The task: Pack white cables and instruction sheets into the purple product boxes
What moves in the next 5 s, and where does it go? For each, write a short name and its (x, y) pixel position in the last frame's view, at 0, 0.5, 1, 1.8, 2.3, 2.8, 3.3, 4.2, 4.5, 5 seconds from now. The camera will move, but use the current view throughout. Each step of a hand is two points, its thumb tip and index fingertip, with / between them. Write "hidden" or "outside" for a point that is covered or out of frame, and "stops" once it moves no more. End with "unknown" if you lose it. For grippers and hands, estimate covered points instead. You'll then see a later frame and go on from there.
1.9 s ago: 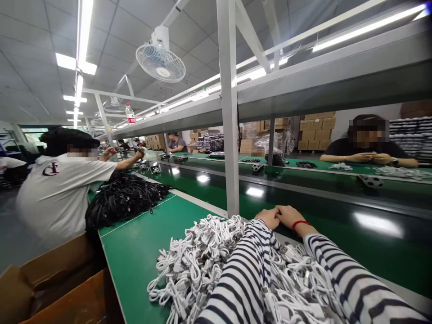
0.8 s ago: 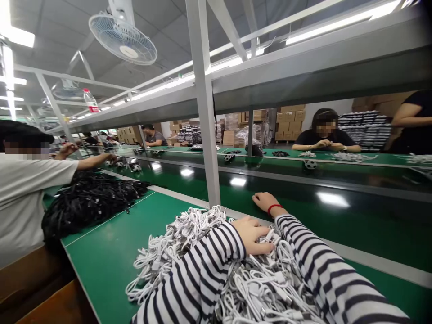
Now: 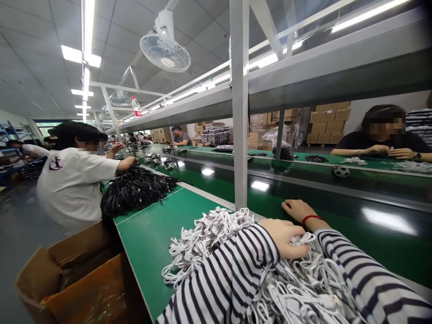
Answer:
coiled white USB cable: (304, 238) (310, 243) (312, 245) (317, 250) (314, 249) (305, 228) (302, 227) (299, 226) (300, 227) (303, 230)
left hand: (315, 251)/(304, 240) (302, 251)/(325, 242) (319, 251)/(319, 240) (320, 258)/(327, 246) (314, 252)/(318, 242) (317, 238)/(306, 229) (312, 232)/(304, 228) (310, 231)/(304, 227) (310, 232)/(303, 227) (308, 234)/(306, 230)
right hand: (283, 204)/(285, 210) (283, 204)/(285, 211) (283, 205)/(285, 211) (284, 205)/(286, 211) (284, 205)/(286, 212) (302, 174)/(309, 179) unknown

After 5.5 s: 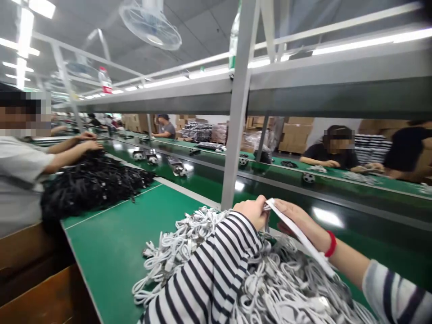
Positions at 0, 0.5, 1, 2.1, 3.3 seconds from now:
coiled white USB cable: (266, 206) (264, 206) (265, 210) (251, 185) (254, 190)
white instruction sheet: (300, 236) (298, 250) (299, 256) (275, 201) (281, 204)
left hand: (267, 213)/(264, 207) (264, 205)/(265, 207) (270, 212)/(263, 210) (248, 179)/(251, 188) (251, 185)/(250, 194)
right hand: (275, 205)/(266, 209) (272, 218)/(263, 219) (275, 223)/(267, 221) (279, 185)/(277, 190) (287, 189)/(277, 195)

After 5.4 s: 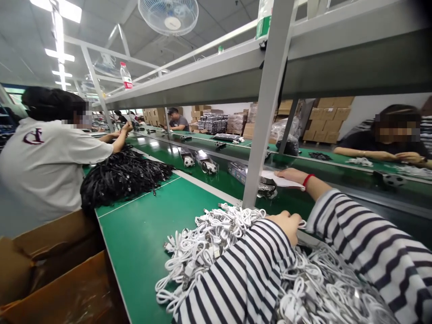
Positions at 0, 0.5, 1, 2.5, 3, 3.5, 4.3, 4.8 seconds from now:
coiled white USB cable: (299, 223) (300, 221) (298, 215) (308, 175) (272, 172) (255, 171) (271, 172) hidden
white instruction sheet: (282, 181) (278, 187) (285, 191) (301, 188) hidden hidden hidden hidden
white instruction sheet: hidden hidden hidden hidden (298, 186) (289, 179) (291, 180) (282, 185)
left hand: (296, 234)/(299, 224) (293, 233)/(299, 221) (297, 223)/(295, 215) (318, 179)/(309, 180) unknown
right hand: (273, 175)/(277, 179) (272, 182)/(279, 183) (277, 184)/(282, 186) (287, 174)/(289, 182) (308, 178)/(305, 183) (298, 180)/(299, 179) (299, 181)/(303, 182) (291, 186)/(292, 186)

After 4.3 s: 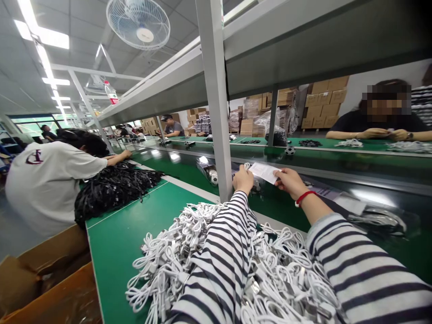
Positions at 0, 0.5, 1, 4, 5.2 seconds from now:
white instruction sheet: (265, 173) (258, 179) (261, 181) hidden hidden
right hand: (273, 173)/(276, 173) (267, 179)/(267, 179) (268, 182)/(272, 177) unknown

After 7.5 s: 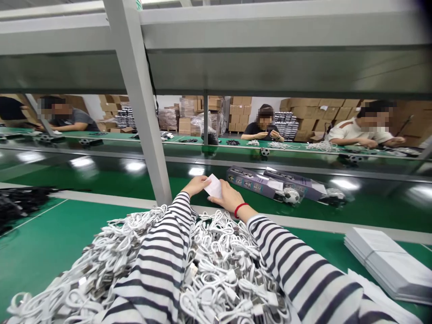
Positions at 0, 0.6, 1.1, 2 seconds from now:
left hand: (214, 181)/(212, 184) (216, 171)/(223, 185) (217, 173)/(224, 186) (215, 174)/(219, 179)
right hand: (209, 199)/(218, 184) (214, 196)/(218, 175) (213, 196)/(218, 176) (215, 197)/(222, 176)

